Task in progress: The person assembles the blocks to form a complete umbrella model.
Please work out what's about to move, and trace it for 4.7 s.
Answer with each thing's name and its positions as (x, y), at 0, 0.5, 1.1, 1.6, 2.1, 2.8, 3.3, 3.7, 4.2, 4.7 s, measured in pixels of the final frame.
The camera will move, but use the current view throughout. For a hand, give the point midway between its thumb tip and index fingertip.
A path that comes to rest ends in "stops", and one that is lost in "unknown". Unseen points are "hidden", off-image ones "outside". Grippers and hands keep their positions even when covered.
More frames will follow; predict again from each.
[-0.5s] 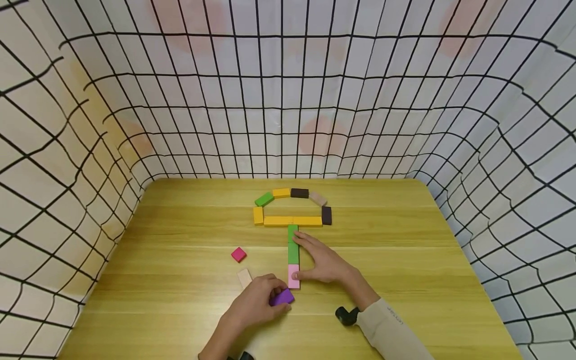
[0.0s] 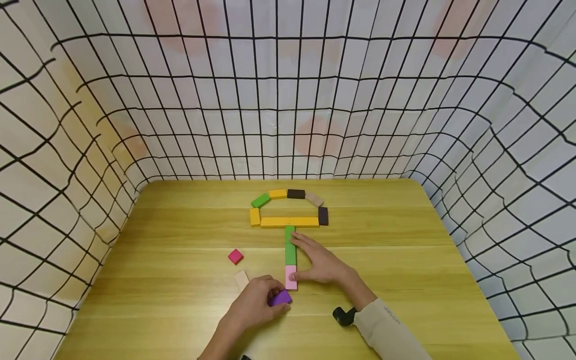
plain wooden rectangular block: (242, 279) (242, 279) (243, 281) (243, 283) (250, 288) (254, 293) stops
left hand: (292, 299) (293, 299) (268, 281) (254, 283) (259, 288) (263, 293) (263, 292) (264, 291) (266, 289) (254, 270)

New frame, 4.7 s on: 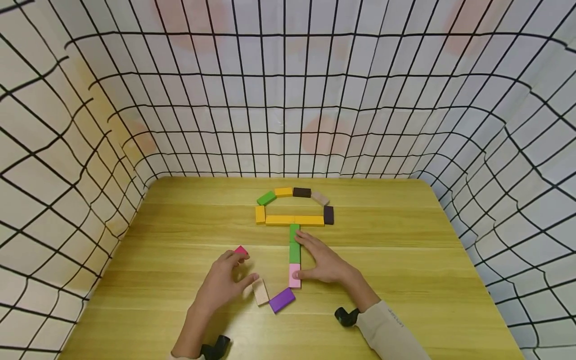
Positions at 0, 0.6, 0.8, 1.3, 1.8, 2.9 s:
small red square block: (241, 252) (241, 252) (240, 252) (252, 259) (259, 268) (258, 271)
left hand: (259, 268) (248, 251) (248, 254) (258, 260) (265, 266) (263, 269)

